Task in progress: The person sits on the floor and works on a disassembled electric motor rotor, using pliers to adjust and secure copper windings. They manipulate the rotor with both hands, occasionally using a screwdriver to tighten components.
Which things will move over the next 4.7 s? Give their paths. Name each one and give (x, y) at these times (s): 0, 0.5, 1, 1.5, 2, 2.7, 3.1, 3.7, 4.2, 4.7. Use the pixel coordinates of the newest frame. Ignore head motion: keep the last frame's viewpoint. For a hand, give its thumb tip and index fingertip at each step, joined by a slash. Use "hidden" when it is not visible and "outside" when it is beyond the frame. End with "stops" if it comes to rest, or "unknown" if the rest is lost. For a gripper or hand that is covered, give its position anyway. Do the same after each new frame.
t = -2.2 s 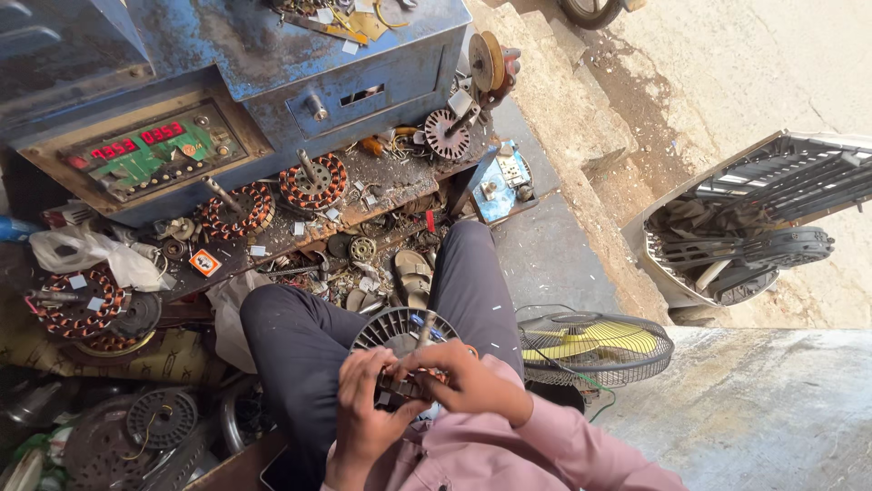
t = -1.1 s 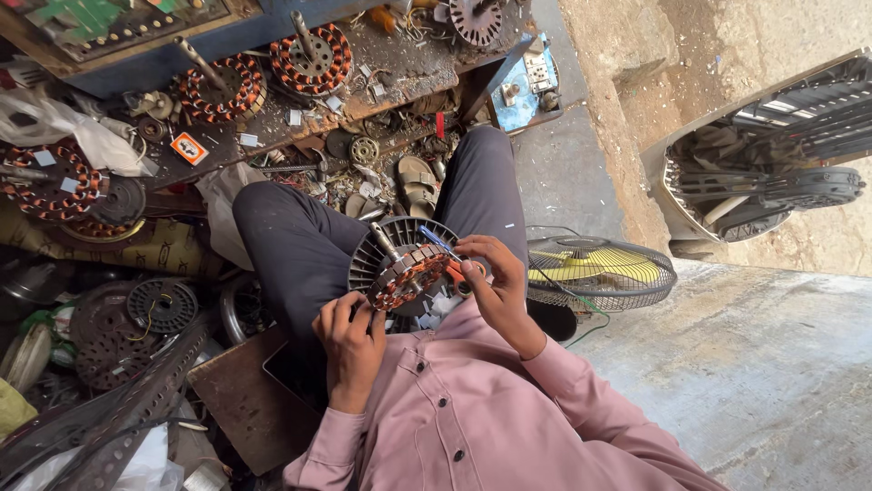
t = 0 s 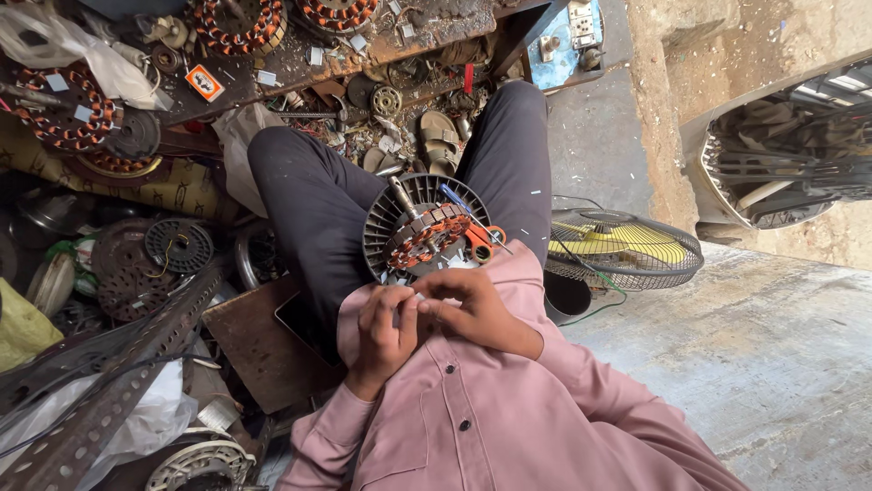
copper-wound motor rotor with shaft: (426, 237) (426, 237) (426, 237) (426, 237) (426, 237) (426, 237) (426, 237) (415, 217) stops
small white insulation paper piece: (416, 296) (436, 281) (441, 287) (436, 285) (440, 281) (441, 284) (433, 277) (448, 214) (424, 212) (416, 214)
left hand: (414, 297)/(407, 292) (425, 287)/(427, 291) (433, 288)/(430, 292) (428, 283)/(433, 288) (437, 287)/(433, 283) (432, 277)/(431, 282) (426, 273)/(428, 277) (415, 232)/(416, 218) stops
right hand: (424, 306)/(419, 291) (448, 281)/(444, 274) (457, 286)/(452, 283) (444, 301)/(441, 287) (448, 287)/(442, 272) (448, 283)/(450, 275) (441, 278)/(442, 270) (455, 211)/(458, 210) (432, 214)/(426, 206) (427, 214)/(420, 205)

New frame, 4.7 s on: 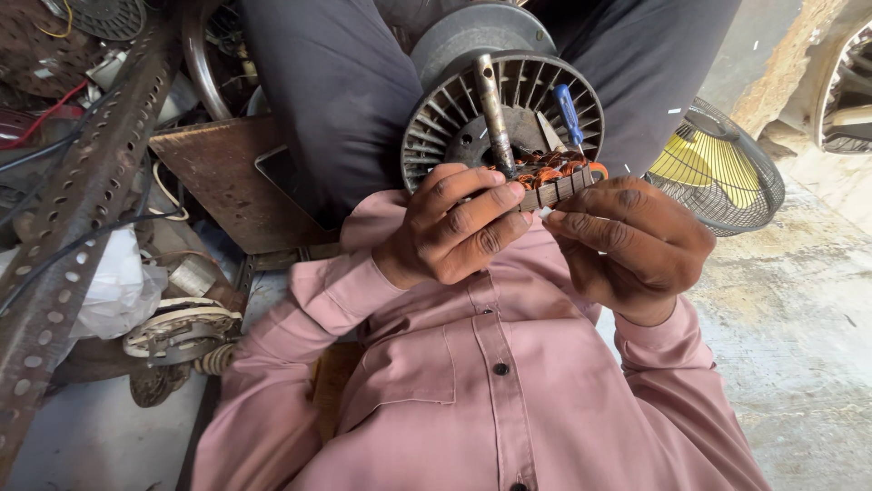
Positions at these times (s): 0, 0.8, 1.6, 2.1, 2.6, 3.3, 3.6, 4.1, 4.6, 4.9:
copper-wound motor rotor with shaft: (526, 187) (514, 189) (500, 182) (494, 178) (489, 164) (537, 194) stops
small white insulation paper piece: (544, 214) (527, 212) (524, 221) hidden hidden hidden hidden hidden hidden hidden
small white insulation paper piece: hidden hidden hidden hidden hidden hidden hidden (522, 262) (525, 284) (532, 287)
left hand: (524, 221)/(528, 212) (510, 224)/(522, 212) (516, 217)/(480, 154) (521, 211)/(506, 171) (513, 172)/(523, 146) (421, 199)/(411, 191) (446, 214)/(439, 212) (518, 281)/(520, 280) (516, 288)/(520, 283) (532, 301)/(528, 295)
right hand: (559, 215)/(561, 210) (526, 214)/(538, 207) (537, 222)/(559, 204) (531, 227)/(563, 205) (527, 217)/(572, 204) (672, 227)/(712, 205) (643, 256)/(659, 253) (528, 263)/(530, 251) (541, 290)/(532, 276) (548, 283)/(544, 269)

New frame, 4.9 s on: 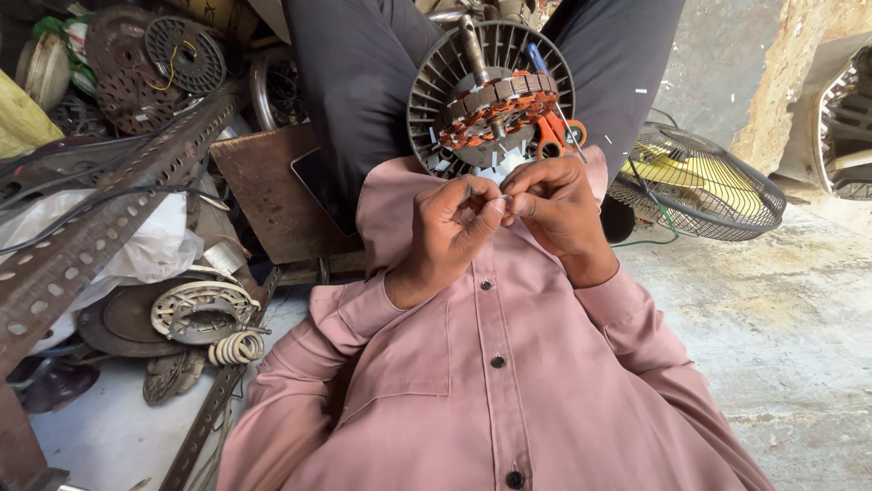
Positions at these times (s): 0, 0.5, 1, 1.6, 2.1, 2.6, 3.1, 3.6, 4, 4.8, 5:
copper-wound motor rotor with shaft: (496, 110) (496, 110) (496, 110) (496, 110) (496, 110) (496, 110) (495, 100) (486, 93) (483, 95) (472, 93) (471, 92)
small white insulation paper piece: (505, 200) (504, 202) (497, 188) (504, 191) (514, 181) (508, 173) (545, 100) (517, 100) (494, 100) (479, 98) (479, 97)
left hand: (502, 201)/(501, 205) (502, 208)/(498, 211) (490, 183)/(494, 175) (503, 177)/(496, 180) (507, 174)/(508, 174) (507, 170)/(504, 172) (488, 125)/(486, 99) (480, 131)/(481, 118) (484, 136)/(480, 116) (484, 130)/(481, 108) (479, 130)/(477, 102)
right hand: (521, 201)/(517, 192) (515, 200)/(514, 194) (501, 194)/(507, 183) (514, 195)/(532, 170) (515, 185)/(519, 173) (513, 174)/(518, 165) (562, 108)/(570, 105) (520, 95)/(518, 90) (505, 106)/(500, 94) (481, 102)/(481, 86) (481, 97)/(478, 87)

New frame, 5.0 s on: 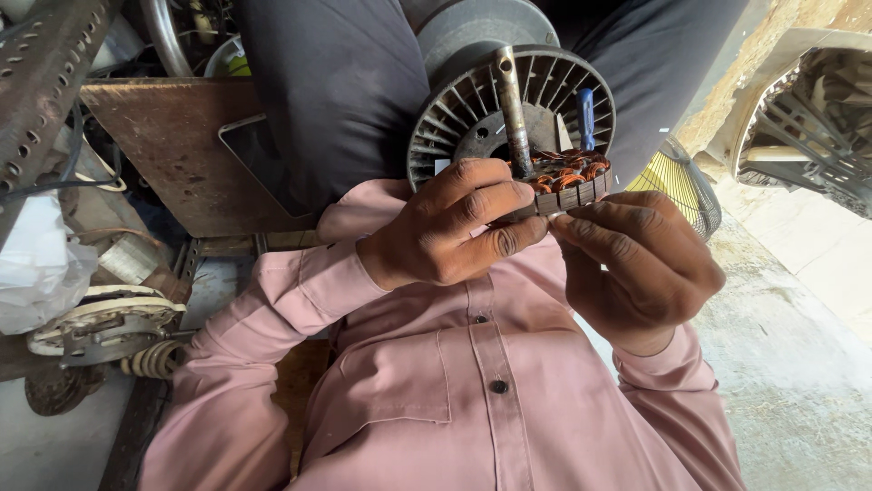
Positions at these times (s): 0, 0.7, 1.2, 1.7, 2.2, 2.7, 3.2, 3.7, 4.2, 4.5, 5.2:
copper-wound motor rotor with shaft: (535, 187) (527, 189) (510, 170) (497, 163) (557, 178) stops
small white insulation paper piece: (553, 217) (551, 225) (542, 238) hidden hidden hidden hidden hidden hidden hidden hidden
small white insulation paper piece: hidden hidden hidden hidden hidden hidden hidden (531, 274) (537, 275) (531, 257) (552, 287)
left hand: (533, 235)/(547, 219) (523, 220)/(542, 138) (527, 225)/(499, 134) (516, 198)/(498, 174) (428, 177)/(411, 165) (448, 196)/(446, 184) (466, 233)/(464, 234) (530, 284)/(518, 278) (538, 286)/(529, 281) (532, 267)/(524, 262) (565, 310)/(548, 288)
right hand: (551, 208)/(560, 212) (557, 219)/(558, 216) (551, 243)/(577, 223) (548, 228)/(603, 207) (680, 213)/(714, 187) (647, 256)/(671, 244) (524, 257)/(532, 236) (548, 266)/(538, 256) (542, 272)/(535, 259) (530, 262)/(537, 251) (551, 277)/(562, 273)

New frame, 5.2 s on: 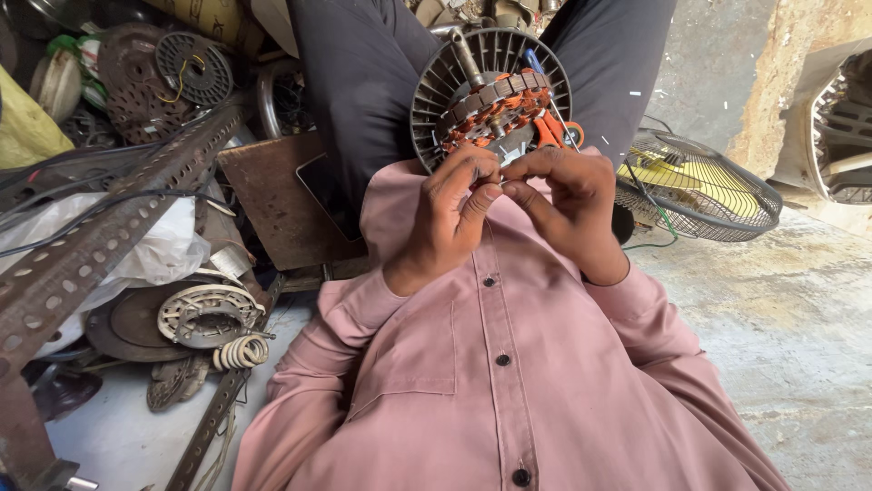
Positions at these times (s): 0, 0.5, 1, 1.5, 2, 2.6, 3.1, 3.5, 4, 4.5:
copper-wound motor rotor with shaft: (493, 112) (493, 112) (493, 112) (488, 101) (480, 104) (482, 103) (482, 103) (476, 102) (472, 106) (474, 110)
small white insulation paper piece: (500, 183) (506, 186) (505, 172) (525, 105) (490, 96) (486, 93) (483, 90) (484, 95) (481, 102) (483, 110)
left hand: (503, 183)/(493, 179) (503, 177)/(495, 182) (504, 161)/(498, 160) (479, 116)/(473, 100) (486, 122)/(479, 106) (483, 123)/(483, 100) (479, 118)/(480, 102) (472, 98)/(454, 24) (463, 95)/(448, 16) (463, 98)/(455, 26)
right hand: (507, 187)/(510, 176) (513, 186)/(511, 178) (505, 184)/(513, 166) (532, 103)/(535, 96) (505, 101)/(500, 89) (499, 99)/(491, 83) (490, 89)/(487, 81) (498, 104)/(485, 84) (500, 113)/(484, 92) (495, 110)/(480, 93)

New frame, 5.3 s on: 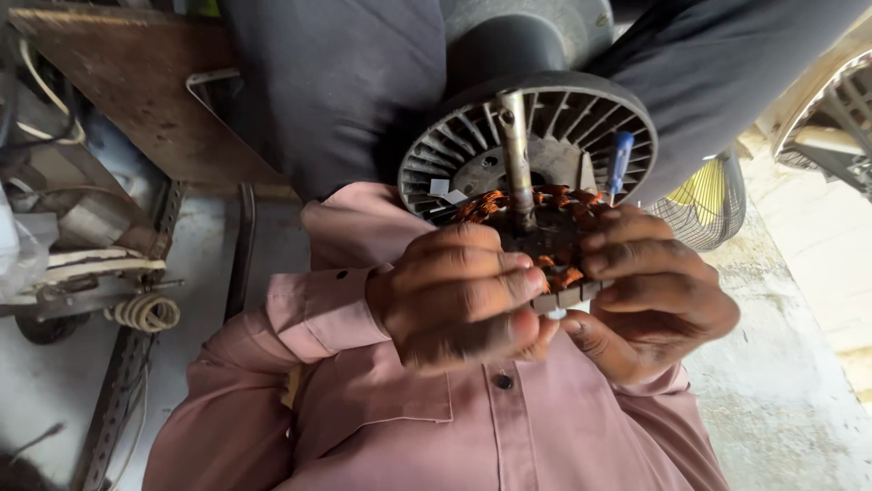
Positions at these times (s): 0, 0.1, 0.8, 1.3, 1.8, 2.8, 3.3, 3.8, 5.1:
copper-wound motor rotor with shaft: (531, 245) (525, 242) (579, 235) stops
small white insulation paper piece: hidden hidden hidden hidden (523, 309) (551, 358) (553, 374) (540, 369) (560, 394)
left hand: (538, 315)/(545, 311) (539, 296)/(535, 312) (459, 272)/(452, 249) (468, 267)/(460, 261) (519, 335)/(505, 322) (555, 396)/(540, 373) (559, 397)/(547, 380) (529, 413)/(537, 392) (561, 426)/(549, 413)
right hand: (571, 323)/(605, 300) (569, 314)/(612, 291) (672, 352)/(746, 292) (646, 375)/(675, 362) (527, 295)/(535, 291) (564, 344)/(555, 329) (562, 363)/(554, 346) (535, 369)/(548, 369) (567, 381)/(565, 362)

